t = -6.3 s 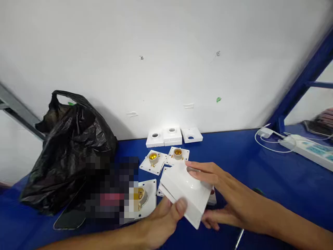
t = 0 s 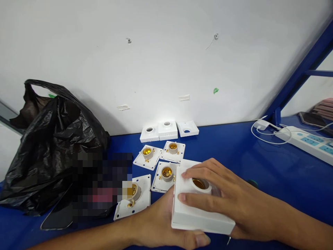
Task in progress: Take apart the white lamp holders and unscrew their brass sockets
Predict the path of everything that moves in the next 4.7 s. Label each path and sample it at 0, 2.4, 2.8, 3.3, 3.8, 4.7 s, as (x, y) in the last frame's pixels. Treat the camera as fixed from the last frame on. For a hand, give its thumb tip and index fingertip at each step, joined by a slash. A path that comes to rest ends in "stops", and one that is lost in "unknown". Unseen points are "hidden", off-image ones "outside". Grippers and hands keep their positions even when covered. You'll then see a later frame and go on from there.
white square lamp holder with brass socket: (201, 197) (206, 208) stops
right hand: (209, 211)/(179, 201) (216, 202)/(181, 203) (217, 199)/(180, 203) (211, 200)/(182, 203) (215, 200)/(179, 205) (205, 207)/(179, 206)

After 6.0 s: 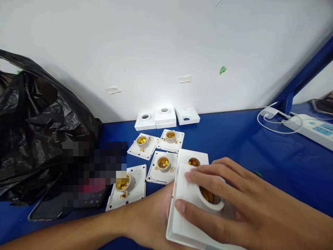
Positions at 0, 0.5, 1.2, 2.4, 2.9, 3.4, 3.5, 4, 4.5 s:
white square lamp holder with brass socket: (207, 209) (205, 209) (205, 193) (204, 185) (201, 180) (202, 189) (202, 186) (199, 184) (201, 183)
right hand: (210, 212)/(176, 207) (211, 211)/(175, 208) (212, 196)/(176, 189) (206, 199)/(183, 175) (203, 201)/(186, 177) (199, 204)/(177, 190) (200, 197)/(175, 185) (211, 187)/(177, 192) (205, 193)/(182, 188)

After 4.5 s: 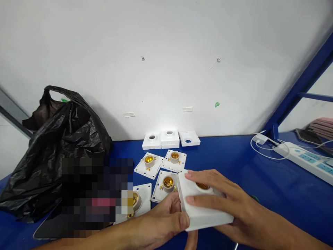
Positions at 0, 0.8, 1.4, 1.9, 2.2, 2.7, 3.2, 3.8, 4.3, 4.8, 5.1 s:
white square lamp holder with brass socket: (204, 199) (201, 200) (200, 199) (210, 197) (206, 168) (203, 160) (201, 160) (198, 161) (196, 164) (194, 165) (199, 166)
white square lamp holder with brass socket: (197, 187) (197, 187) (197, 187) (197, 187) (197, 187) (202, 191) (206, 193) (208, 197) stops
left hand: (188, 218)/(208, 208) (183, 178)/(194, 227) (181, 177)/(183, 234) (181, 193)/(204, 229) unknown
right hand: (208, 211)/(189, 201) (208, 205)/(186, 192) (216, 205)/(183, 200) (208, 206)/(192, 185) (214, 178)/(192, 166) (216, 169)/(193, 158) (213, 169)/(192, 157) (201, 175)/(191, 162) (212, 182)/(189, 169) (210, 184)/(188, 176) (203, 180)/(192, 169)

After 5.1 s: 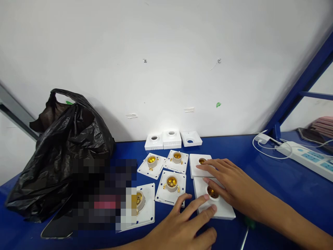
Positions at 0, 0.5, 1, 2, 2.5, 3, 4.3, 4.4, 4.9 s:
left hand: (214, 241)/(210, 232) (213, 241)/(210, 232) (214, 243)/(211, 232) (214, 245)/(212, 233) (216, 246)/(213, 236) (214, 245)/(214, 236) outside/(215, 241) outside/(215, 241) outside/(216, 243)
right hand: (207, 179)/(195, 169) (207, 181)/(195, 172) (207, 180)/(196, 172) (209, 183)/(196, 177) (210, 185)/(197, 179) (210, 185)/(197, 178) (218, 194)/(200, 189) (220, 195)/(201, 191) (225, 200)/(202, 192)

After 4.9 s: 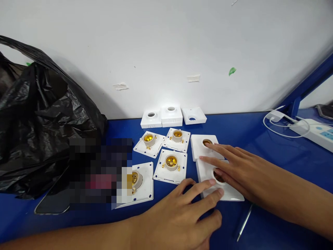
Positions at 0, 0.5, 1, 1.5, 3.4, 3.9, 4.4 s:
left hand: (215, 232)/(215, 218) (214, 236)/(217, 219) stops
right hand: (227, 178)/(203, 171) (230, 183)/(206, 172) (236, 186)/(207, 174) (245, 187)/(210, 176) (235, 184)/(210, 171) unknown

